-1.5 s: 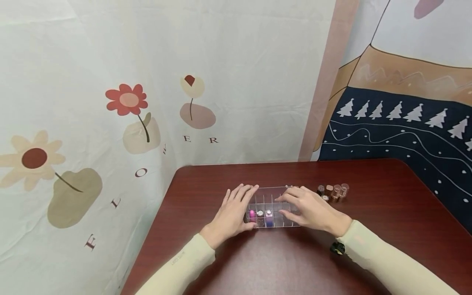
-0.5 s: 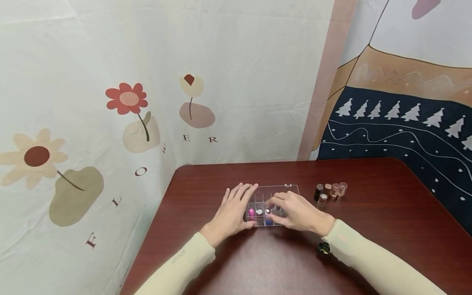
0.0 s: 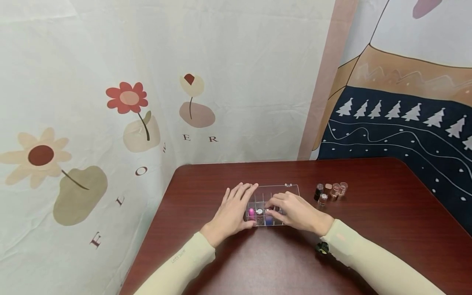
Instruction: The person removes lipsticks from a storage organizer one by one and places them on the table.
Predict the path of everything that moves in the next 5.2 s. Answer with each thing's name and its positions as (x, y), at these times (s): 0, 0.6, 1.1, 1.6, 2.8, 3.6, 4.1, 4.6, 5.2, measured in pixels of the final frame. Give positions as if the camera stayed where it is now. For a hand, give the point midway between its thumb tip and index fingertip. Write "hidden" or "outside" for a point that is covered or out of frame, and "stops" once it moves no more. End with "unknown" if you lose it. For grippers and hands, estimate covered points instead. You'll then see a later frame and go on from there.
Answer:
blue and pink gradient lipstick: (269, 217) (270, 213) (274, 207) (288, 200) (328, 185) (335, 188) (333, 195) (332, 200) (331, 201)
right hand: (260, 212) (263, 208) (269, 203) (285, 195) (327, 180) (333, 183) (328, 190) (326, 194) (325, 196)

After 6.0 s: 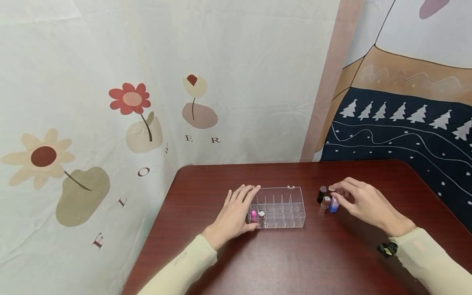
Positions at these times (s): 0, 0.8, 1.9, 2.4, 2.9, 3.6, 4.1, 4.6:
brown lipstick with silver ends: (262, 218) (262, 218) (262, 218) (262, 218) (262, 217) (265, 211) (272, 209) (284, 202)
right hand: (327, 194) (291, 201) (262, 213) (255, 214) (254, 213) (258, 206) (265, 200) (278, 195)

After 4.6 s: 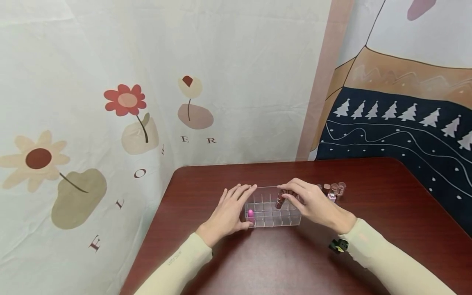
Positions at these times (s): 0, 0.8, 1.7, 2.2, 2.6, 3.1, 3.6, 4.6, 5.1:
brown lipstick with silver ends: (280, 200) (310, 193) (336, 186) (344, 187) (345, 191) (341, 197) (338, 200) stops
right hand: (274, 194) (308, 188) (336, 179) (343, 181) (342, 185) (338, 192) (334, 196) (334, 195) (324, 194)

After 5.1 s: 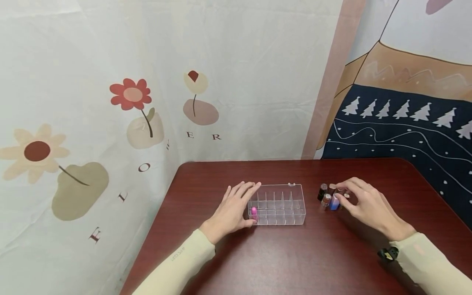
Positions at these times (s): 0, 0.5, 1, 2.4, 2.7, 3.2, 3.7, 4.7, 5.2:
hot pink lipstick: (254, 213) (254, 213) (254, 213) (254, 213) (254, 213) (254, 214) (254, 214) (257, 209) (261, 205)
right hand: (330, 194) (314, 195) (293, 199) (251, 212) (247, 213) (246, 215) (246, 213) (250, 206) (254, 203)

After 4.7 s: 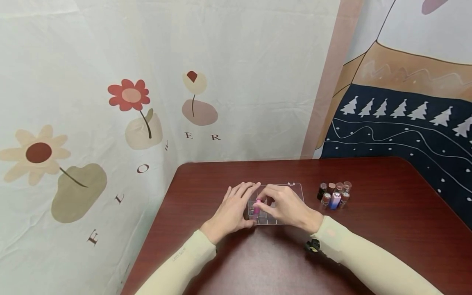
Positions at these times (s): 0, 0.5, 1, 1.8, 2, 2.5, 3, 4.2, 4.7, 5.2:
hot pink lipstick: (257, 208) (261, 204) (270, 201) (291, 195) (298, 193) (310, 190) (326, 185) (356, 183) (355, 187) (354, 192)
right hand: (250, 205) (254, 202) (263, 200) (287, 194) (293, 192) (307, 187) (323, 182) (355, 179) (355, 183) (352, 189)

